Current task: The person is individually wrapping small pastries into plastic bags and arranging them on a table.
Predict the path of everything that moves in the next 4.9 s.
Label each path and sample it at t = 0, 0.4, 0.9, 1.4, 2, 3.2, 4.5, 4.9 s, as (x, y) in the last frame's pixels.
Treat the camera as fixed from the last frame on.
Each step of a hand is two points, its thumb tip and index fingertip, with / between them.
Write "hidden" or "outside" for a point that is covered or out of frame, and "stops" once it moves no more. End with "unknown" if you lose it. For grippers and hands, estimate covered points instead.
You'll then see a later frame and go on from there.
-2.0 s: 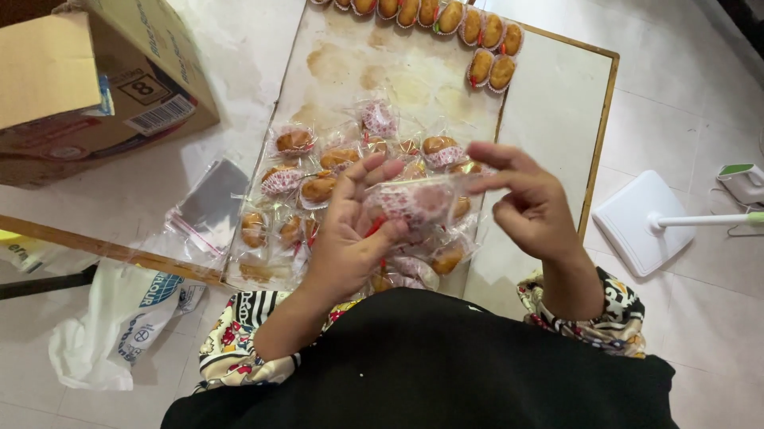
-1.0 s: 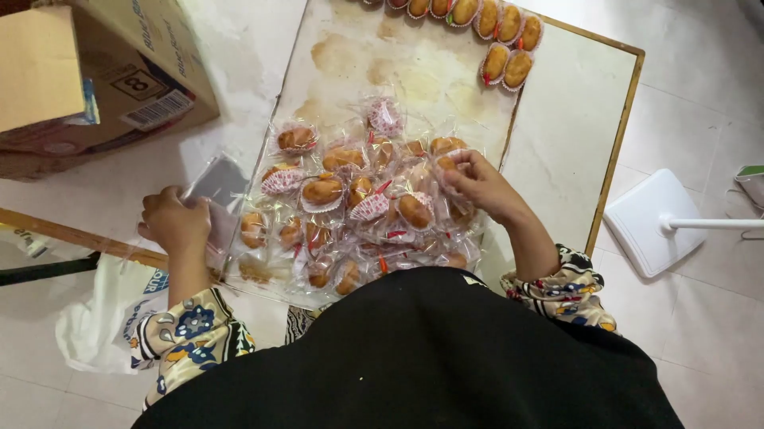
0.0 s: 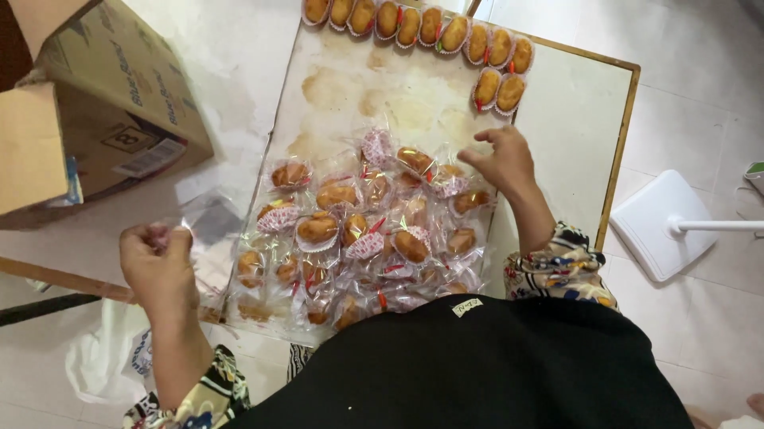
oval pastry in paper cup: (486, 87) (486, 87) (475, 98) (473, 110) (472, 110) (498, 179) (448, 265) (452, 252)
clear plastic bag: (197, 232) (329, 171) (363, 189) (362, 193) (372, 199) (392, 205) (421, 233) (443, 247)
small red chili pepper: (479, 105) (479, 105) (479, 105) (493, 133) hidden (497, 193) (450, 311) (476, 317)
left hand: (181, 230)/(159, 229) (330, 184)/(318, 176) (370, 194)/(367, 184) (349, 198)/(350, 195) (352, 202)/(352, 194) (400, 226)/(388, 212) (435, 255)/(423, 242) (460, 271)/(452, 253)
right hand: (459, 152)/(475, 139) (464, 83)/(505, 70) (461, 103)/(487, 80) (499, 147)/(497, 138) (478, 117)/(483, 115) (491, 201)/(503, 173) (441, 284)/(458, 261) (450, 277)/(477, 257)

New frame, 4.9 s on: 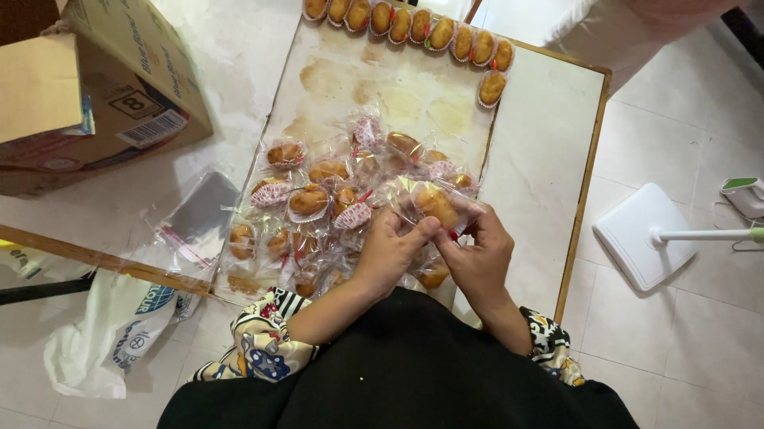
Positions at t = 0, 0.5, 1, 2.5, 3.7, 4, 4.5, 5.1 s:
oval pastry in paper cup: (436, 206) (421, 211) (391, 197) (390, 201) (383, 197) (393, 202) (395, 204) (393, 210)
clear plastic bag: (427, 203) (417, 207) (385, 202) (382, 204) (374, 199) (382, 202) (383, 205) (377, 209)
small red chili pepper: (452, 236) hidden hidden (460, 253) (440, 236) (434, 231) (405, 240) (385, 231)
left hand: (442, 218)/(436, 206) (423, 225)/(423, 212) (393, 201)/(403, 193) (388, 200)/(398, 194) (383, 204)/(391, 191) (391, 208)/(400, 197) (389, 215)/(396, 205) (365, 202)/(398, 206)
right hand: (433, 223)/(457, 205) (427, 226)/(438, 199) (430, 270)/(428, 267) (455, 211)/(454, 208) (509, 191)/(509, 178) (448, 231)/(445, 226) (403, 240)/(408, 246) (390, 249)/(393, 235)

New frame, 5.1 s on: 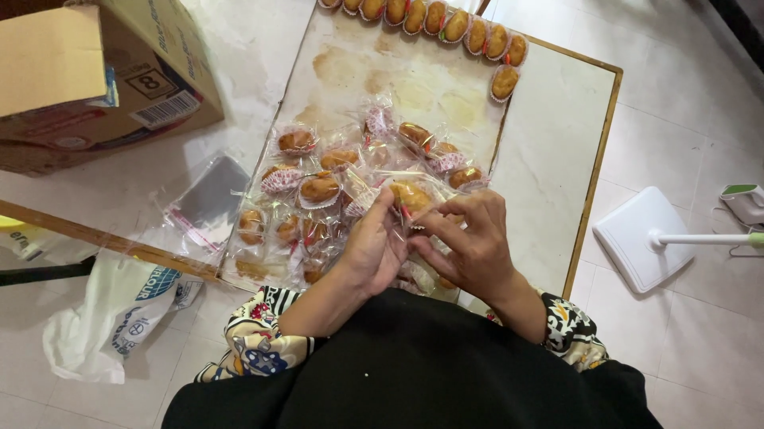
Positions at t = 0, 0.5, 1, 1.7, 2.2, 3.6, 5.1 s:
oval pastry in paper cup: (412, 197) (411, 202) (417, 206) (439, 213) (433, 208) (414, 202) (411, 241)
clear plastic bag: (398, 194) (398, 197) (410, 194) (429, 216) (433, 223) (427, 216) (439, 239)
small red chili pepper: (407, 214) (408, 219) (409, 224) (412, 218) (415, 214) (392, 196) hidden
left hand: (384, 188)/(416, 193) (394, 195)/(417, 198) (407, 202)/(428, 209) (398, 195)/(444, 217) (417, 211)/(433, 196) (404, 219)/(419, 204) (420, 241)/(427, 236)
right hand: (412, 233)/(416, 219) (405, 238)/(404, 217) (437, 221)/(434, 197) (452, 219)/(456, 210) (452, 226)/(455, 205) (475, 242)/(481, 238) (478, 273)/(485, 215)

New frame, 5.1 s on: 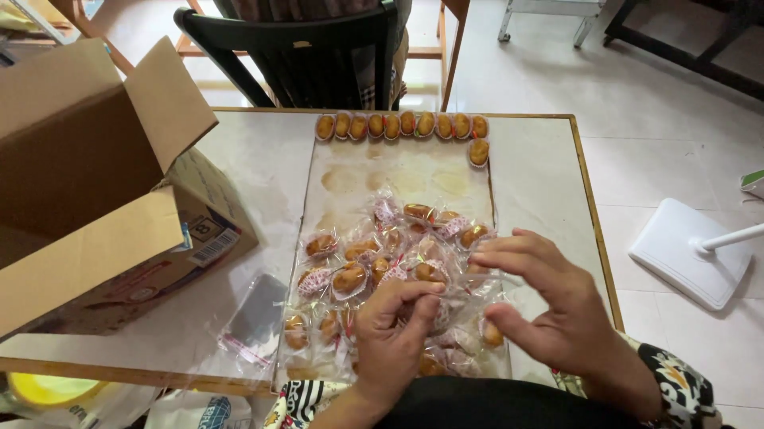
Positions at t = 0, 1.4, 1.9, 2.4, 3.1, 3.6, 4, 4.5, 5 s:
oval pastry in paper cup: (427, 298) hidden (408, 310) (430, 300) (452, 319) (448, 314) (447, 296) (337, 214) (344, 221)
clear plastic bag: (448, 290) (453, 317) (419, 292) (432, 292) (453, 308) (449, 309) (448, 292) (336, 210) (344, 218)
left hand: (434, 296)/(439, 291) (449, 323)/(450, 316) (390, 290)/(389, 280) (402, 297)/(429, 258) (408, 297)/(435, 286) (423, 296)/(406, 301) (457, 343)/(470, 331) (241, 328)/(221, 310) (214, 308)/(219, 307)
right hand: (485, 308)/(476, 261) (483, 295)/(472, 302) (477, 307)/(447, 233) (473, 268)/(447, 261) (489, 284)/(473, 278) (490, 293)/(491, 316) (457, 292)/(448, 301) (319, 214)/(334, 195) (333, 248)/(294, 228)

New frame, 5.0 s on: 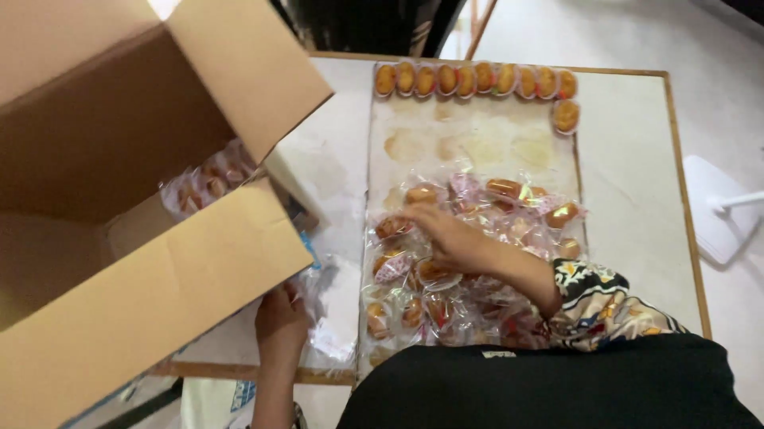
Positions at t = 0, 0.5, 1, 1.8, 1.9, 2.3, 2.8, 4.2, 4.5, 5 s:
oval pastry in paper cup: (566, 116) (566, 116) (561, 115) (555, 267) (550, 270) (556, 270) (546, 282) (556, 270) (556, 264) (553, 264)
clear plastic bag: (325, 298) (326, 282) (408, 284) (496, 236) (506, 239) (510, 265) (519, 264) (533, 261) (544, 244) (560, 255)
small red chili pepper: hidden hidden hidden (574, 300) (571, 303) (579, 311) (572, 348) stops
left hand: (295, 299)/(296, 295) (333, 307)/(324, 300) (433, 286)/(429, 281) (532, 235)/(521, 241) (546, 241)/(530, 245) (570, 258)/(555, 253) (559, 267)/(545, 274) (559, 264)/(534, 258) (596, 282)/(563, 260) (585, 302)/(531, 242)
right hand: (439, 238)/(395, 215) (536, 161)/(537, 161) (562, 124)/(584, 114) (587, 291)/(588, 257) (584, 293)/(585, 261) (586, 296)/(595, 265) (578, 313)/(570, 273) (578, 292)/(589, 261) (580, 286)/(601, 258) (587, 297)/(611, 263)

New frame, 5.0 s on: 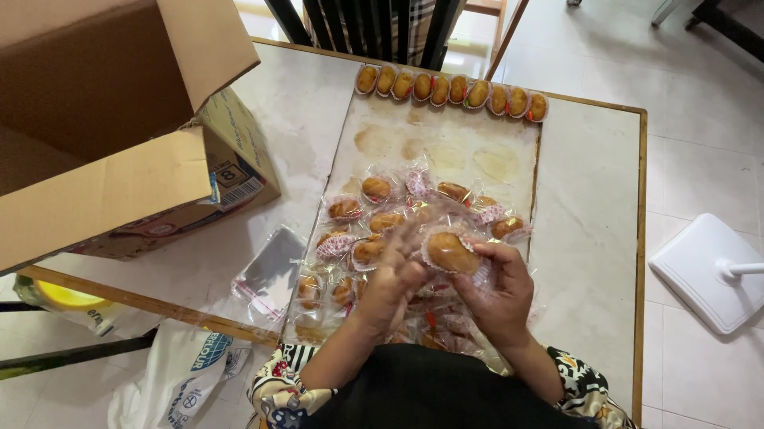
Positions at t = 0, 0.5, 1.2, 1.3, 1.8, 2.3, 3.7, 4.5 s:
oval pastry in paper cup: (451, 253) (430, 260) (397, 260) (394, 262) (403, 266) (404, 266) (394, 288) (413, 309)
clear plastic bag: (439, 236) (440, 252) (414, 262) (410, 263) (412, 259) (419, 256) (408, 268) (423, 291)
small red chili pepper: (430, 319) (430, 319) (425, 317) (427, 320) (435, 282) (411, 287) hidden hidden
left hand: (424, 267)/(419, 222) (426, 272)/(437, 255) (401, 275)/(406, 253) (399, 275)/(408, 257) (387, 264)/(407, 252) (407, 280)/(413, 260) (402, 271)/(391, 264) (408, 283)/(406, 280)
right hand: (451, 275)/(481, 249) (451, 276)/(503, 239) (427, 321)/(431, 317) (426, 324)/(433, 320) (452, 280)/(446, 272) (429, 288)/(420, 286) (447, 314)/(448, 227) (441, 311)/(433, 262)

